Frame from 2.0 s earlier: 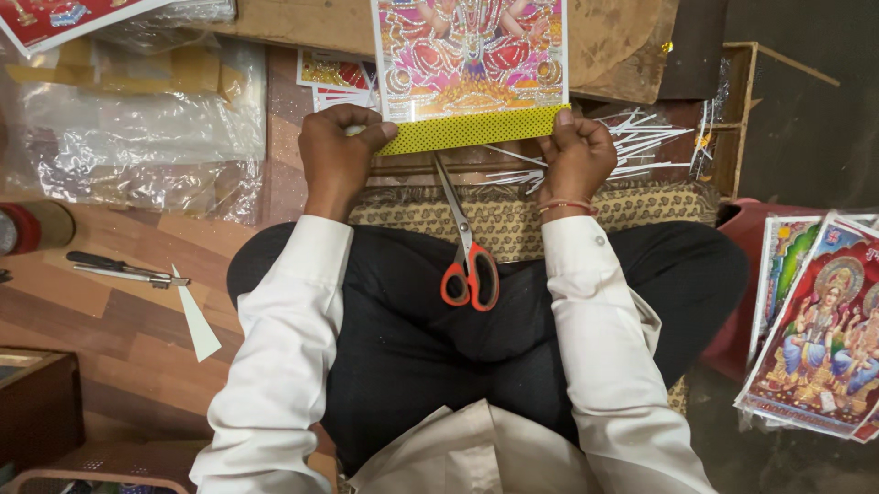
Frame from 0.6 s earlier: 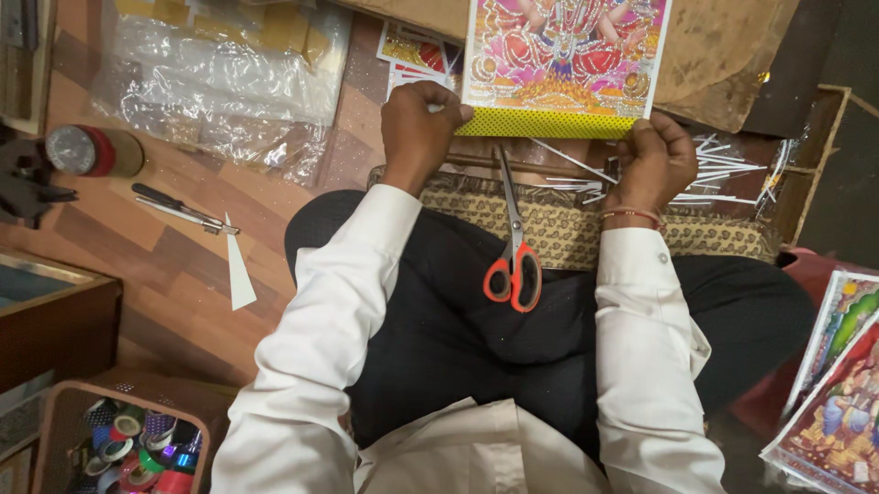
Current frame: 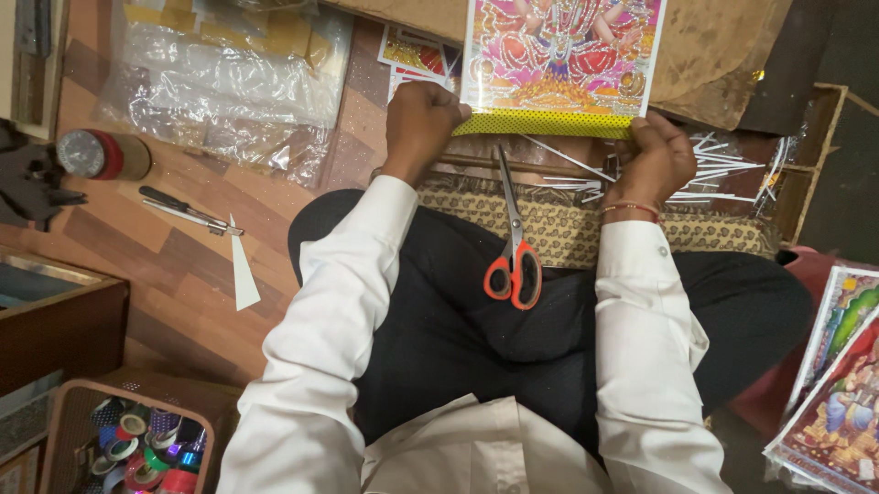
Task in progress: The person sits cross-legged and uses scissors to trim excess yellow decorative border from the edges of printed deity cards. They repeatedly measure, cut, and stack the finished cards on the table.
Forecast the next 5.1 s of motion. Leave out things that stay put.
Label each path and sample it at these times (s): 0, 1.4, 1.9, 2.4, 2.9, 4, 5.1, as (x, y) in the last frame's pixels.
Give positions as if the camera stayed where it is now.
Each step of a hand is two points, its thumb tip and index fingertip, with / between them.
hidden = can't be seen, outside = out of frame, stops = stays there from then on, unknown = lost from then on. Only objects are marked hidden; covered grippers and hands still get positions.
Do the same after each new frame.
pink deity picture board: (560, 30) outside (578, 8) stops
orange-handled scissors: (514, 236) (514, 236) (514, 236) (514, 232) (502, 246) (481, 198) (531, 223)
left hand: (467, 113)/(453, 111) (493, 95)/(483, 94) (488, 96)/(478, 89) (477, 94)/(495, 61) (478, 87)/(496, 56) (479, 88)/(493, 58) (467, 94)/(493, 49)
right hand: (641, 123)/(650, 116) (640, 107)/(659, 80) (658, 107)/(650, 77) (521, 262)/(534, 232) (521, 251)/(485, 253) (475, 215)/(462, 205) (540, 257)/(543, 224)

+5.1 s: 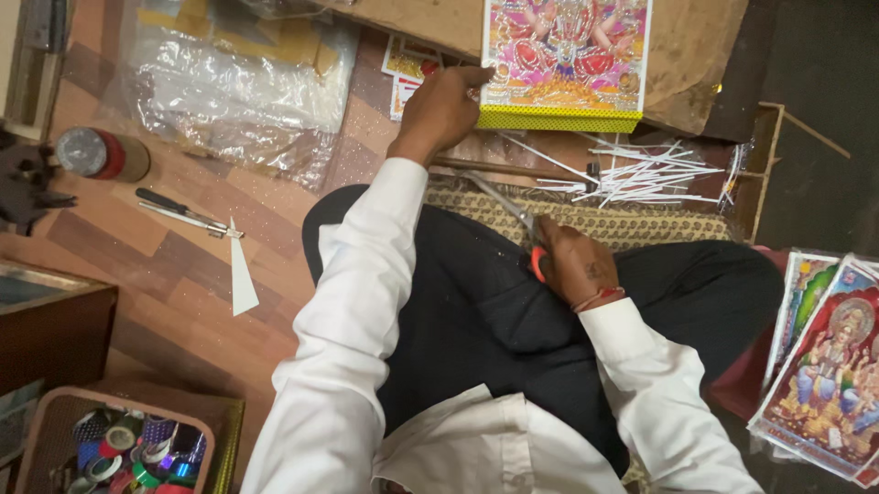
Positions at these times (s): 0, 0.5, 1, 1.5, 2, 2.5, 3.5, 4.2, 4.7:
pink deity picture board: (566, 30) (566, 26) (563, 34) (561, 35) (583, 24) (679, 93) (649, 178) (653, 191) (657, 204)
left hand: (467, 101)/(490, 62) outside (537, 120)/(539, 76) (462, 104)/(492, 87) (513, 74)/(503, 76) (609, 165)/(606, 144) (570, 142)/(572, 139) (545, 121)/(546, 127) (633, 209)/(665, 181)
right hand: (534, 254)/(536, 223) (569, 107)/(588, 70) (560, 125)/(578, 68) (588, 126)/(579, 70) (613, 142)/(610, 137) (661, 167)/(665, 153) (735, 197)/(740, 178) (683, 234)/(691, 192) (673, 207)/(684, 187)

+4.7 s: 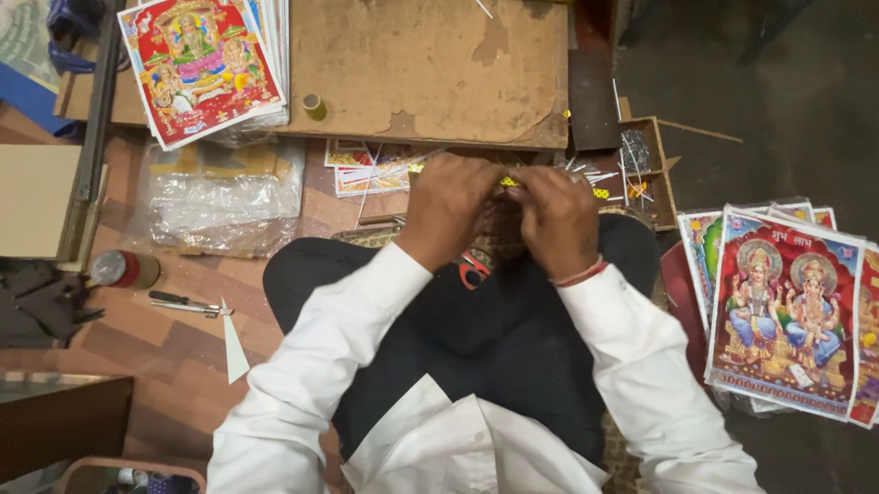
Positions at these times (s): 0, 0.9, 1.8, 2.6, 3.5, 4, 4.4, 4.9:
pink deity picture board: (503, 189) (457, 178) (498, 131) (427, 117) (424, 109) (421, 101) (423, 86) (408, 86)
yellow dotted tape roll: (313, 106) (313, 106) (313, 106) (313, 106) (313, 106) (313, 106) (313, 106) (349, 105)
left hand: (488, 198)/(498, 170) (537, 180)/(535, 164) (443, 149)/(443, 138) (394, 185)/(386, 174) (387, 174)/(380, 165) (390, 164)/(380, 155) (348, 144)/(323, 133) (360, 123)/(354, 107)
right hand: (518, 189)/(513, 172) (569, 172)/(569, 162) (608, 115)/(603, 108) (499, 166)/(500, 171) (497, 167)/(510, 147) (497, 160)/(508, 139) (503, 159)/(516, 143) (475, 184)/(478, 168)

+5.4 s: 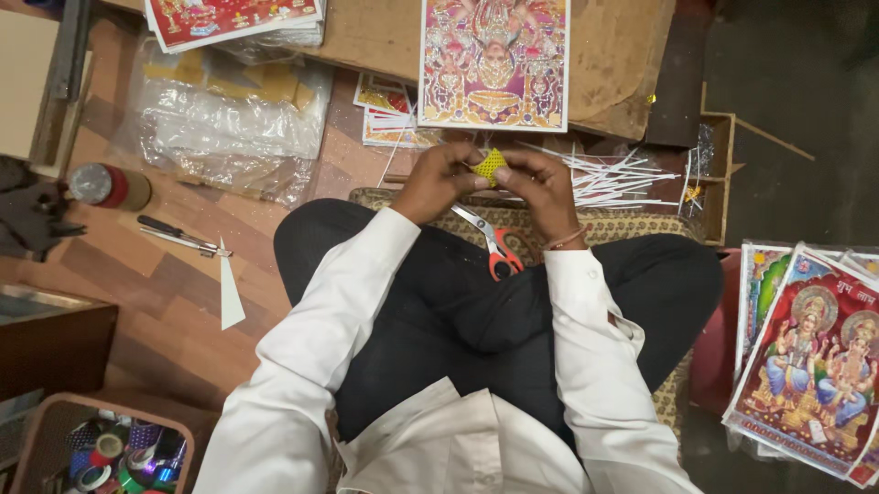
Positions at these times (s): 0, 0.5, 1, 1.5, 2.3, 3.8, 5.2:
pink deity picture board: (494, 38) (494, 38) (494, 38) (494, 38) (495, 64) (493, 72) (498, 53)
yellow dotted tape roll: (486, 166) (481, 165) (436, 163) (406, 152) (405, 140) hidden hidden
left hand: (484, 182)/(482, 169) (493, 186)/(479, 177) (456, 176)/(440, 169) (423, 159)/(406, 156) (421, 142)/(409, 138) (425, 132)/(414, 132) (430, 131)/(428, 126)
right hand: (505, 173)/(499, 156) (505, 173)/(504, 172) (538, 155)/(543, 159) (562, 153)/(566, 160) (565, 147)/(567, 158) (568, 142)/(576, 134) (523, 175)/(560, 115)

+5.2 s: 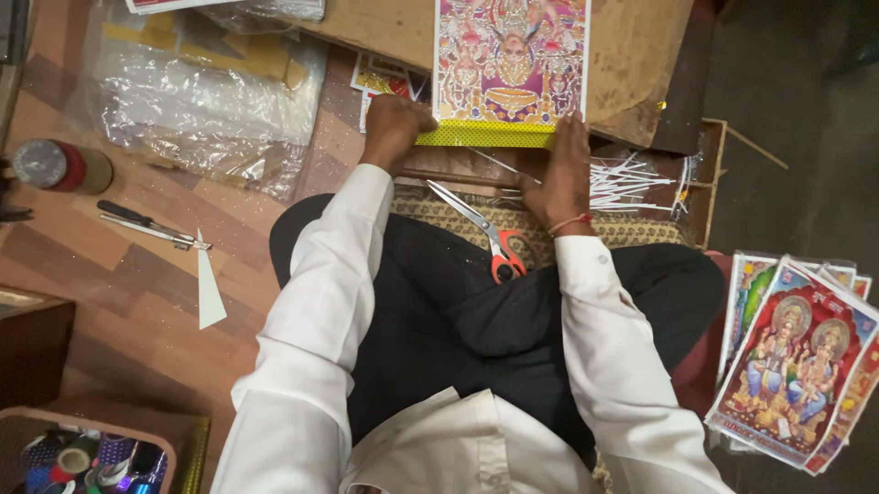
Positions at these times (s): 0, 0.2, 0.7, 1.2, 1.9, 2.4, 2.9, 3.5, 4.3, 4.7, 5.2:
pink deity picture board: (511, 44) (517, 38) (529, 46) (527, 50) (527, 54) (527, 54) (523, 37) (602, 61) (495, 107) (504, 113) (505, 116)
orange-handled scissors: (488, 233) (488, 233) (490, 232) (469, 242) (462, 206) (467, 222) (488, 230) stops
yellow dotted tape roll: hidden hidden hidden hidden hidden hidden hidden (405, 21) (374, 14) stops
left hand: (433, 121)/(430, 115) (444, 118)/(442, 116) (454, 121)/(465, 90) (450, 118)/(463, 88) (448, 121)/(464, 89) (444, 119)/(459, 86) (397, 30)/outside (411, 19)/(400, 0) (429, 88)/(415, 57) (427, 41)/(417, 58) (427, 51)/(416, 72)
right hand: (524, 173)/(568, 115) (531, 170)/(562, 136) (502, 260)/(515, 237) (484, 249)/(457, 247) (451, 234)/(448, 210) (459, 249)/(466, 221) (487, 157)/(477, 146) (609, 123)/(606, 111) (577, 111)/(586, 96) (608, 85)/(607, 87) (611, 89)/(609, 93)

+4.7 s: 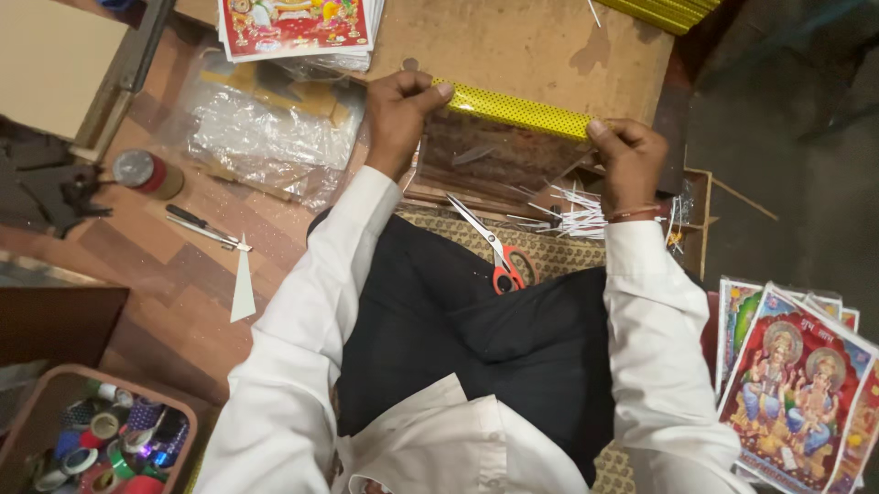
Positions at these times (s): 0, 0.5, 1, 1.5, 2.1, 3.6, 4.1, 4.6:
pink deity picture board: (508, 144) (509, 148) (511, 147) (492, 144) (492, 153) (495, 168) hidden hidden
left hand: (448, 87)/(439, 99) (448, 95)/(438, 110) (457, 97)/(444, 108) stops
right hand: (594, 126)/(593, 129) (597, 130)/(596, 134) (600, 130)/(603, 137) (524, 125)/(534, 115) (525, 112)/(535, 103) (596, 177)/(582, 148) (579, 158)/(590, 142) (727, 332)/(741, 327)

